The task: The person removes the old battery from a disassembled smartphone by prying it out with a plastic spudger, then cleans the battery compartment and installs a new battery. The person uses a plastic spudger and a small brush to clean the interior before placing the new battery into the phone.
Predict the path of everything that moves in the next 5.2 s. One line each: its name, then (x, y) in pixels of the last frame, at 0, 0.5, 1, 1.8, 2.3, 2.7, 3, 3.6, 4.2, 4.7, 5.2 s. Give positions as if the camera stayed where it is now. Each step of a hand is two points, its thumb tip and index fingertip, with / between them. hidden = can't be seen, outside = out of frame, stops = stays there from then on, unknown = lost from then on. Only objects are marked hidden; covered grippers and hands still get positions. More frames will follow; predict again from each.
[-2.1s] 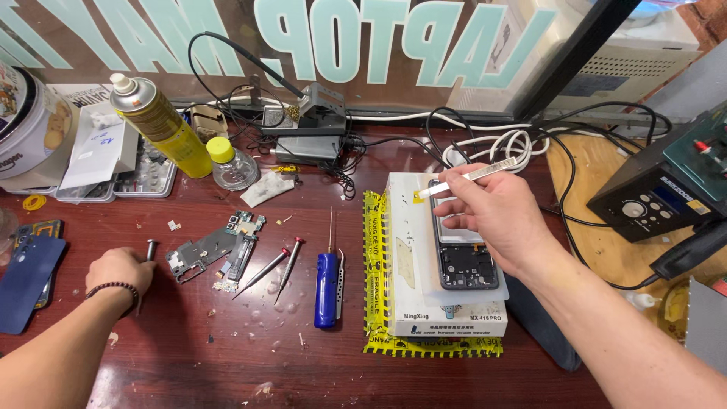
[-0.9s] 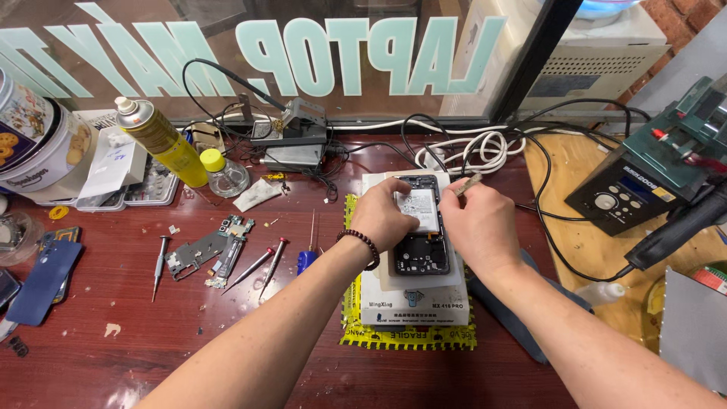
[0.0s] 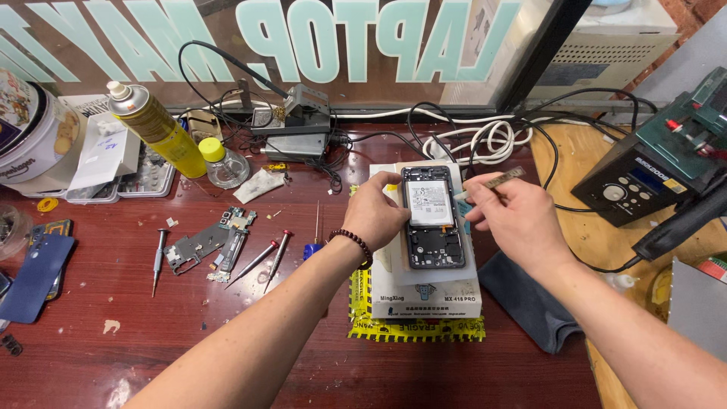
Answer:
flat metal pry tool: (490, 184) (451, 182) (429, 148) (409, 165) (419, 158) (483, 144) (496, 154) (490, 154) (529, 174) (505, 199) (499, 197)
left hand: (406, 214)/(398, 182) (402, 218)/(401, 178) (400, 201)/(394, 175) (399, 192)/(396, 176) (394, 190)/(392, 172) (439, 167)/(437, 167) (460, 169)/(457, 179) (454, 166)/(451, 187) (433, 185)/(417, 189) (440, 220)/(428, 188) (438, 223)/(429, 188)
right hand: (472, 187)/(465, 186) (439, 189)/(429, 188) (412, 159)/(407, 167) (397, 175)/(395, 176) (405, 169)/(403, 175) (459, 147)/(452, 156) (484, 147)/(466, 162) (482, 145)/(461, 153) (503, 168)/(498, 170) (479, 194)/(474, 198) (475, 193)/(471, 197)

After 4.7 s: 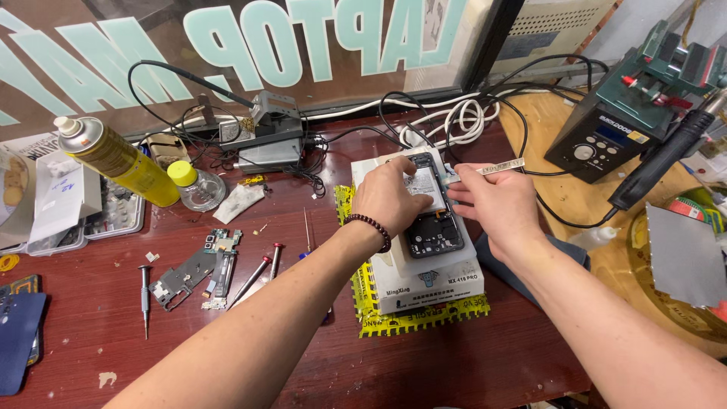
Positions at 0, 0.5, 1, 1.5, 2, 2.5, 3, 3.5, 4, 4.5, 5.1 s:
flat metal pry tool: (484, 170) (478, 169) (449, 167) (447, 167) (453, 159) (466, 163) (469, 166) (471, 170) (478, 164) (458, 142) (454, 146)
white phone battery: (425, 191) (425, 191) (425, 191) (425, 191) (433, 180) (430, 185) (460, 167) (462, 154) (453, 152) (438, 149) (435, 164)
left hand: (426, 201)/(409, 172) (424, 204)/(409, 171) (423, 203)/(412, 169) (426, 199)/(416, 166) (437, 215)/(421, 175) (423, 194)/(415, 167) (445, 198)/(415, 167) (439, 193)/(403, 161) (394, 182)/(378, 164) (392, 146)/(392, 141) (396, 166)/(397, 153)
right hand: (459, 169)/(454, 174) (455, 169)/(451, 173) (437, 172)/(445, 184) (440, 170)/(450, 187) (446, 168)/(453, 179) (448, 180)/(457, 192) (448, 180)/(442, 184) (444, 172)/(445, 172) (455, 164)/(457, 161) (442, 150)/(433, 168) (427, 166)/(428, 171)

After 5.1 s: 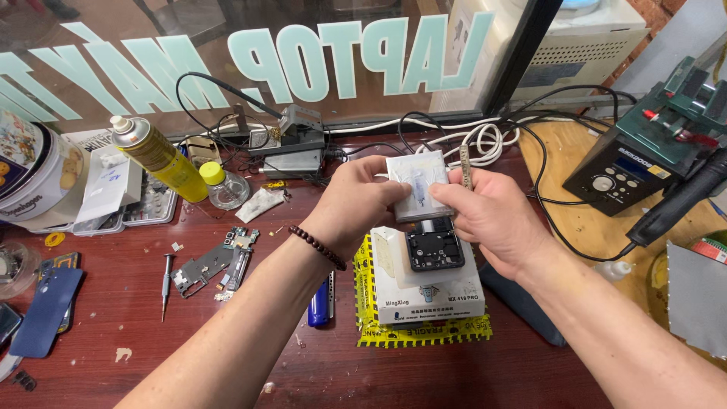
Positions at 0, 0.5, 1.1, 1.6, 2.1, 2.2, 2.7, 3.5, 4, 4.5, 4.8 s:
flat metal pry tool: (466, 170) (445, 165) (444, 172) (452, 168) (449, 174) (455, 162) (425, 167) (388, 195) (358, 238) (387, 280) (395, 279)
white phone battery: (419, 185) (387, 184) (395, 187) (408, 179) (402, 179) (381, 170) (366, 171) (381, 149) (468, 138) (485, 165) (475, 140)
left hand: (409, 185)/(412, 173) (362, 172)/(373, 179) (377, 192)/(392, 178) (387, 171)/(400, 156) (383, 183)/(397, 170) (371, 180)/(380, 162) (360, 175)/(362, 168) (361, 148)/(369, 153) (352, 223)/(348, 201) (366, 256)/(363, 249) (381, 268)/(367, 254)
right hand: (438, 187)/(439, 192) (420, 177)/(416, 186) (420, 187)/(418, 195) (432, 175)/(432, 191) (429, 176)/(427, 195) (448, 167)/(430, 187) (451, 172)/(436, 183) (388, 161)/(374, 173) (485, 140)/(462, 140) (507, 161)/(484, 161) (490, 136)/(473, 138)

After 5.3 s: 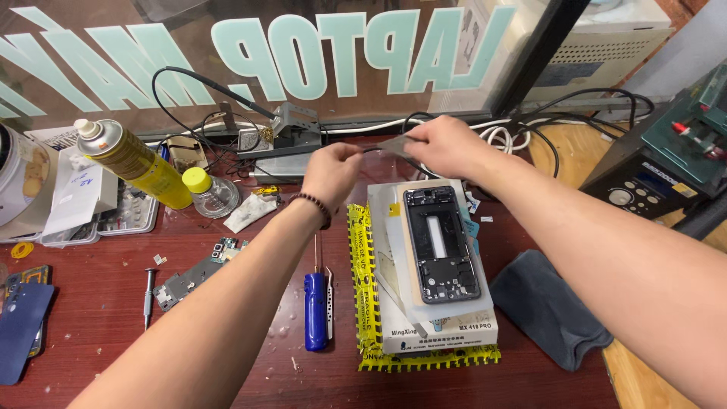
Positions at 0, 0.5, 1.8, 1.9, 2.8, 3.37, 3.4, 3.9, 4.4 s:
white phone battery: (398, 147) (387, 174) (482, 189) (502, 204) (555, 288) (608, 277) (607, 279) (378, 209) (211, 272)
left hand: (360, 156)/(362, 159) (373, 145)/(393, 177) (428, 145)/(448, 157) (447, 167)/(459, 164) (436, 183)/(443, 194) (446, 171)/(470, 186) (445, 171)/(468, 185) (332, 169)/(345, 160) (217, 229)/(219, 231)
right hand: (411, 149)/(407, 146) (398, 188)/(396, 185) (468, 152)/(454, 126) (483, 152)/(465, 134) (482, 196)/(456, 192) (516, 174)/(483, 174) (515, 175)/(482, 175) (472, 212)/(463, 210) (468, 216)/(456, 213)

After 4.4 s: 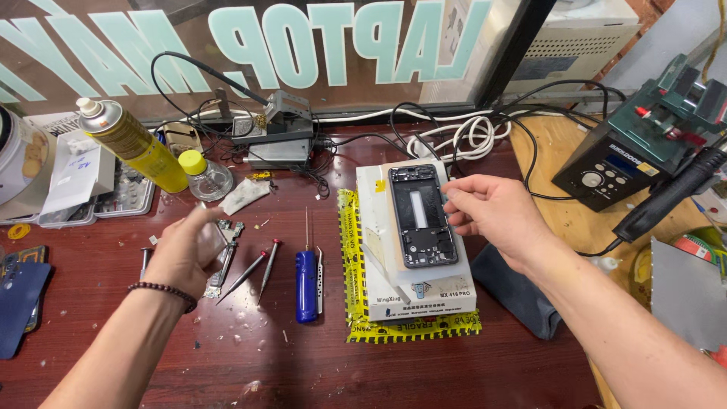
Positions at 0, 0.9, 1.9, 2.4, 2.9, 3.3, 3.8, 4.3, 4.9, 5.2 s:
white phone battery: (209, 242) (198, 321) (175, 327) stops
left hand: (214, 209)/(215, 214) (226, 329)/(192, 320) (390, 201)/(387, 203) (401, 219)/(392, 217) (391, 220)/(392, 220) (398, 224)/(389, 219) (384, 182)/(381, 171) (391, 183)/(395, 174) (379, 176)/(377, 171) (391, 182)/(393, 173)
right hand: (451, 193)/(440, 193) (434, 187)/(425, 185) (446, 217)/(443, 208) (442, 218)/(445, 217) (439, 215)/(442, 220) (437, 212)/(447, 214) (445, 185)/(441, 171) (426, 179)/(421, 171) stops

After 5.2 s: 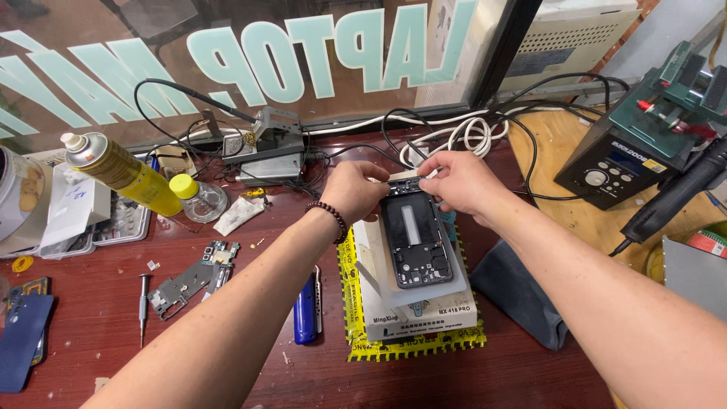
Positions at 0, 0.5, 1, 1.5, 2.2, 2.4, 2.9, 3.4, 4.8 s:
disassembled black smartphone: (415, 232) (415, 232) (415, 232) (422, 230) (382, 134) (386, 135) (389, 149) (375, 176) (380, 177)
left hand: (385, 190)/(388, 180) (384, 195)/(390, 185) (386, 197)/(398, 170) (416, 307)/(453, 228) (369, 113)/(387, 117) (331, 96)/(378, 112) (299, 103)/(375, 144) (304, 113)/(391, 129) (380, 164)/(394, 143)
right hand: (421, 185)/(418, 179) (439, 215)/(434, 215) (449, 245)/(443, 249) (453, 245)/(446, 247) (447, 239)/(455, 231) (479, 157)/(465, 158) (440, 172)/(449, 161) (415, 168)/(410, 142) (369, 195)/(389, 130)

